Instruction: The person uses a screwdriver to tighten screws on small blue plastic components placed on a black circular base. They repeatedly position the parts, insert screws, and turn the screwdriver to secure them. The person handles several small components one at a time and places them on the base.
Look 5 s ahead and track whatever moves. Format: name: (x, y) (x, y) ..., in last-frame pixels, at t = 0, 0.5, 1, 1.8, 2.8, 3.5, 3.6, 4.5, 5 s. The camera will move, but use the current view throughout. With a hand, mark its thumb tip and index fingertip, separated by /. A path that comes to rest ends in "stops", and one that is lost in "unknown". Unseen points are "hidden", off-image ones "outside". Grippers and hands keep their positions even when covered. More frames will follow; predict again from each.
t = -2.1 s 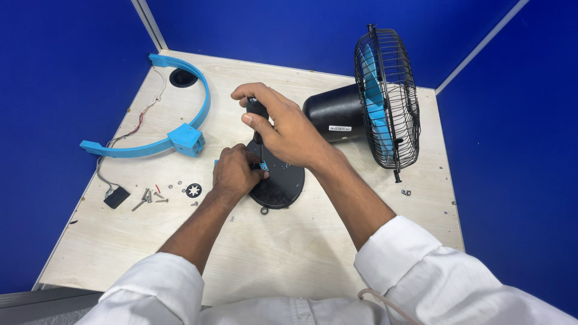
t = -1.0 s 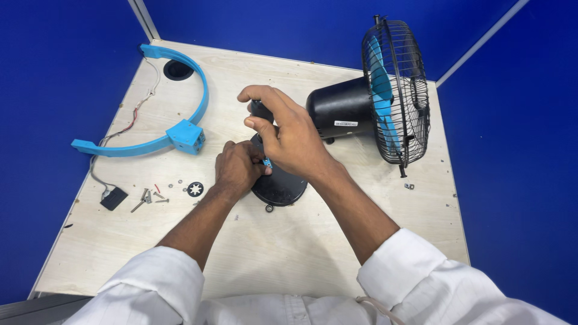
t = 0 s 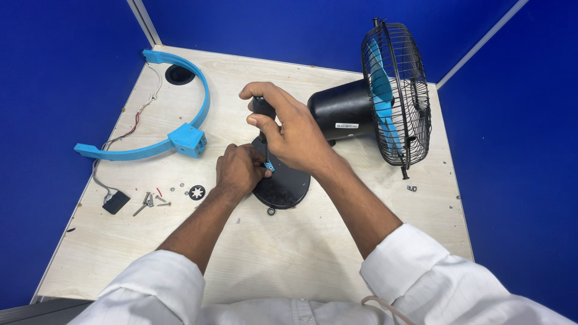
black-handled screwdriver: (264, 135) (270, 133) (299, 142) (293, 135) (276, 132) (275, 129) (276, 126) (281, 134) (279, 135)
right hand: (250, 120)/(244, 97) (259, 119)/(252, 93) (293, 126)/(291, 100) (293, 131)/(301, 88) (273, 136)/(263, 98) (271, 132)/(259, 93) (268, 133)/(262, 93) (271, 116)/(285, 100) (264, 120)/(280, 89)

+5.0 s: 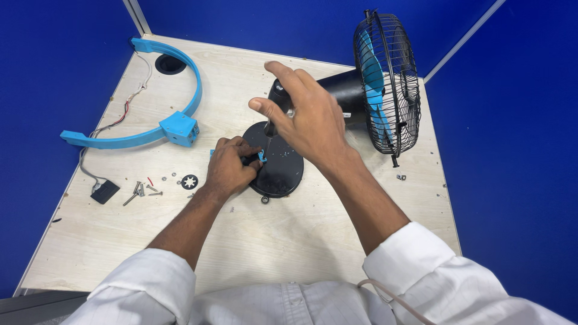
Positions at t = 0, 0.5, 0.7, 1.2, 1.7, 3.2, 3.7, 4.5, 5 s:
right hand: (257, 109)/(274, 76) (258, 94)/(265, 61) (253, 112)/(264, 78) (257, 109)/(274, 83) (250, 96)/(258, 64) (247, 117)/(255, 83) (250, 116)/(267, 84) (255, 113)/(264, 81) (265, 120)/(261, 84)

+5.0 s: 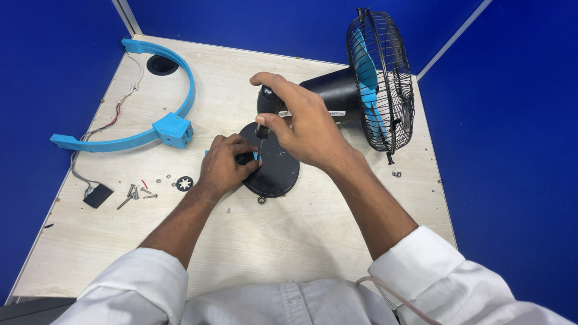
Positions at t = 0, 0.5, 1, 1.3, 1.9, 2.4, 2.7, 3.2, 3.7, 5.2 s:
black-handled screwdriver: (263, 127) (264, 129) (263, 130) (264, 130) (263, 128) (267, 126) (265, 129) (264, 125) (256, 130) (303, 124)
left hand: (260, 167)/(253, 153) (259, 167)/(254, 151) (257, 168)/(260, 153) (258, 168)/(261, 153) (260, 170)/(262, 153) (259, 170)/(259, 155) (258, 173)/(259, 155) (259, 166)/(254, 149) (259, 165)/(253, 151) (283, 201)/(246, 140)
right hand: (260, 119)/(255, 84) (264, 124)/(260, 87) (263, 123)/(258, 84) (263, 122)/(258, 83) (260, 116)/(261, 77) (266, 113)/(269, 74) (255, 112)/(278, 89) (272, 120)/(254, 80) (240, 117)/(245, 80) (306, 114)/(320, 86)

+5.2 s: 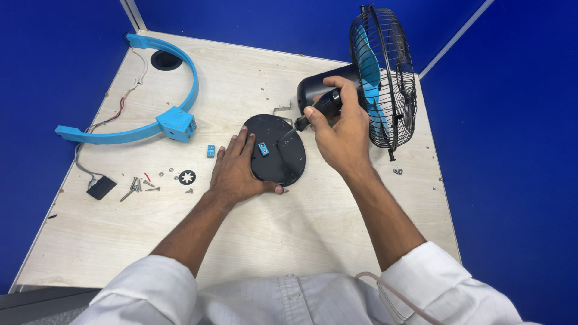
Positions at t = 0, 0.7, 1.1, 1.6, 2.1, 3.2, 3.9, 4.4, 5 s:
black-handled screwdriver: (308, 120) (275, 131) (287, 130) (309, 120) (307, 156) (312, 124) (316, 124) (312, 125) (308, 130)
small blue plastic block: (210, 151) (210, 151) (214, 152) (265, 133) (273, 134) (250, 144) (255, 143) (255, 142) (251, 140)
left hand: (285, 198)/(250, 136) (214, 158)/(206, 147) (213, 155)/(209, 151) (255, 137)/(265, 131) (267, 136)/(273, 133) (241, 141)/(247, 144) (248, 141)/(252, 141) (252, 146)/(252, 140) (248, 147)/(247, 140)
right hand: (310, 110)/(326, 82) (278, 120)/(293, 92) (292, 114)/(308, 88) (289, 126)/(292, 111) (283, 133)/(290, 123) (328, 109)/(350, 97) (335, 107)/(357, 96) (325, 105)/(350, 94) (329, 129)/(343, 105)

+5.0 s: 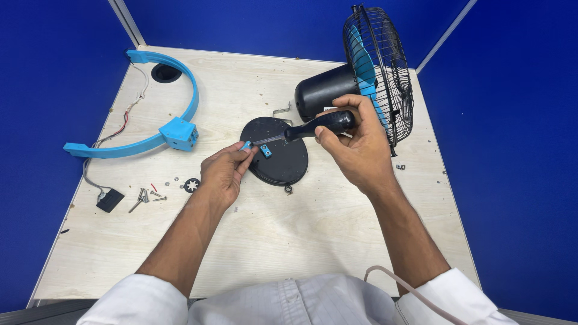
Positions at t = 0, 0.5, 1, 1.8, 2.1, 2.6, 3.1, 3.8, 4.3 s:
black-handled screwdriver: (302, 132) (312, 128) (317, 132) (306, 138) (304, 140) (311, 152) (312, 159) (310, 170) (310, 170)
right hand: (321, 129)/(333, 105) (336, 124)/(347, 101) (346, 123)/(354, 106) (327, 125)/(341, 126) (327, 129)/(331, 131) (330, 156)/(330, 155) (327, 177)/(325, 158) (321, 183)/(327, 175) (322, 161)/(324, 182)

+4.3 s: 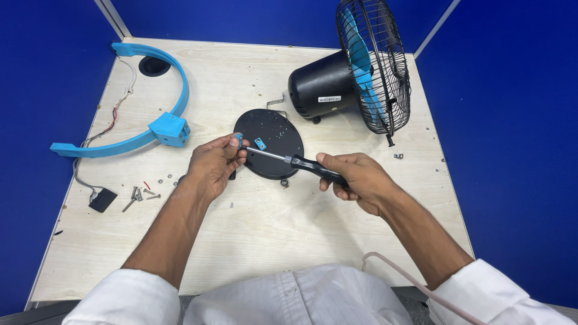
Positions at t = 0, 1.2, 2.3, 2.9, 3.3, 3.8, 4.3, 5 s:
right hand: (316, 154)/(319, 175) (338, 139)/(312, 169) (307, 175)/(308, 158) (310, 165)/(311, 149) (310, 172)/(314, 156) (316, 164)/(320, 154) (317, 159)/(320, 154) (308, 167)/(316, 154)

